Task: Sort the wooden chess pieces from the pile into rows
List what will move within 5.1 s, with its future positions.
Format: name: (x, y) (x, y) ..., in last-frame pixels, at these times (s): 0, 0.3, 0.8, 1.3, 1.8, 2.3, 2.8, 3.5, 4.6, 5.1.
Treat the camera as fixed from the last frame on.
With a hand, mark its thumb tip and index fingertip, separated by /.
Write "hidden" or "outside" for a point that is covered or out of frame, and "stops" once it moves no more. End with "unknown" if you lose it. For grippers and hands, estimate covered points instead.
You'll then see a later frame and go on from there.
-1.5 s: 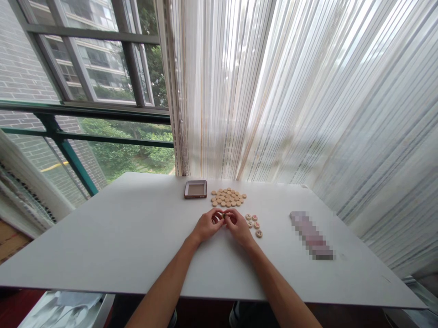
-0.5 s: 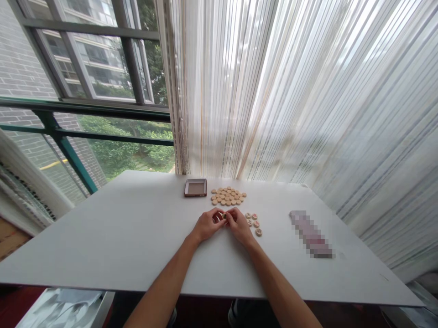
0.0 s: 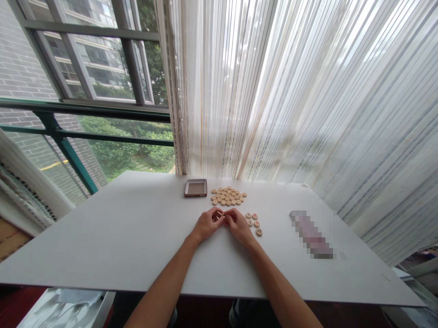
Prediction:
round wooden chess piece: (224, 214) (223, 215) (222, 215) (225, 222) (246, 236) (251, 231) stops
left hand: (225, 217)/(224, 214) (225, 216)/(223, 214) (224, 216)/(224, 215) (227, 223)/(226, 221) (248, 240)/(249, 240) (252, 235)/(254, 237) (252, 235)/(251, 235) (252, 234)/(250, 235) (246, 200)/(249, 194) (247, 204)/(249, 204)
right hand: (226, 214)/(225, 215) (227, 214)/(224, 214) (259, 197)/(256, 196) (265, 209)/(262, 209) stops

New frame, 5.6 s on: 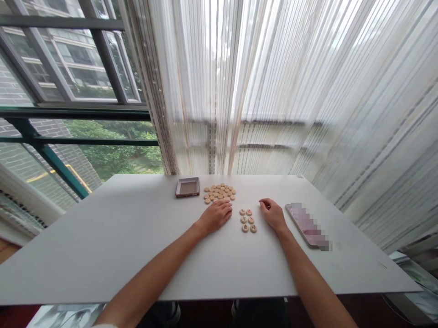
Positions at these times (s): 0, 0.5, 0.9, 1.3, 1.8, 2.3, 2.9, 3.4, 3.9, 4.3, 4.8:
round wooden chess piece: (230, 209) (211, 213) (208, 212) (208, 212) (208, 211) (208, 211) (208, 207) (211, 208) (214, 206) stops
round wooden chess piece: hidden hidden hidden hidden hidden hidden hidden hidden (198, 193) (207, 202) (207, 201)
left hand: (231, 214)/(235, 211) (212, 216)/(214, 213) (210, 214)/(212, 211) (209, 214)/(211, 212) (209, 214)/(211, 213) (209, 214)/(211, 212) (208, 209)/(207, 205) (202, 200)/(204, 195) (199, 197)/(202, 190) (208, 204)/(210, 196) (207, 201)/(209, 195)
right hand: (262, 202)/(260, 202) (232, 201)/(230, 197) (215, 192)/(221, 182) (206, 193)/(210, 185) (209, 189)/(209, 184) (216, 190)/(219, 186) (211, 210)/(207, 205) (212, 211)/(211, 208) (215, 210)/(211, 205) stops

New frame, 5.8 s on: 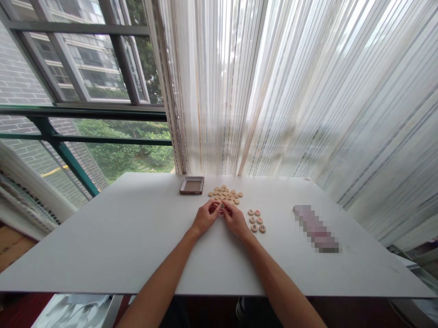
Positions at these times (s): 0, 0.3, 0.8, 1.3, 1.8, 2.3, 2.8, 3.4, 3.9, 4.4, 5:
right hand: (223, 208)/(220, 200) (222, 210)/(219, 203) (221, 210)/(222, 206) (223, 209)/(223, 206) (224, 209)/(223, 205) (225, 208)/(224, 206) (225, 206)/(226, 208) (226, 206)/(226, 208) (224, 210)/(223, 205) (222, 211)/(222, 205) (220, 213)/(221, 209)

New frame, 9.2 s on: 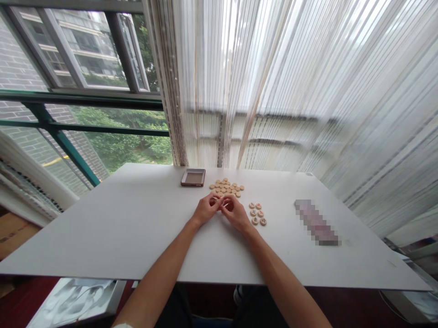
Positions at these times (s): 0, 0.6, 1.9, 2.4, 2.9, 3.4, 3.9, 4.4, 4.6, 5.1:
round wooden chess piece: (222, 200) (222, 201) (265, 228) stops
right hand: (222, 205)/(222, 201) (222, 203)/(224, 202) (264, 224)/(266, 228) (269, 224)/(271, 226) (267, 227)/(267, 227) (249, 191)/(243, 188) (242, 183)/(239, 180) (220, 201)/(218, 195) (222, 200)/(219, 195) (225, 199)/(224, 196)

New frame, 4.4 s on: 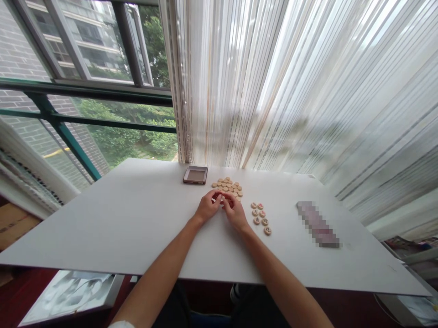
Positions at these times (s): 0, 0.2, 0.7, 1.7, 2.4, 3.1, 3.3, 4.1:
left hand: (222, 196)/(223, 195) (223, 197)/(224, 195) (225, 199)/(224, 198) (226, 201)/(225, 194) (228, 204)/(229, 198) (226, 201)/(225, 196) stops
right hand: (222, 200)/(220, 194) (225, 199)/(221, 194) (227, 199)/(226, 195) (229, 198)/(227, 195) (228, 198)/(228, 200) (228, 199)/(224, 197) (225, 202)/(222, 196) (224, 201)/(226, 200)

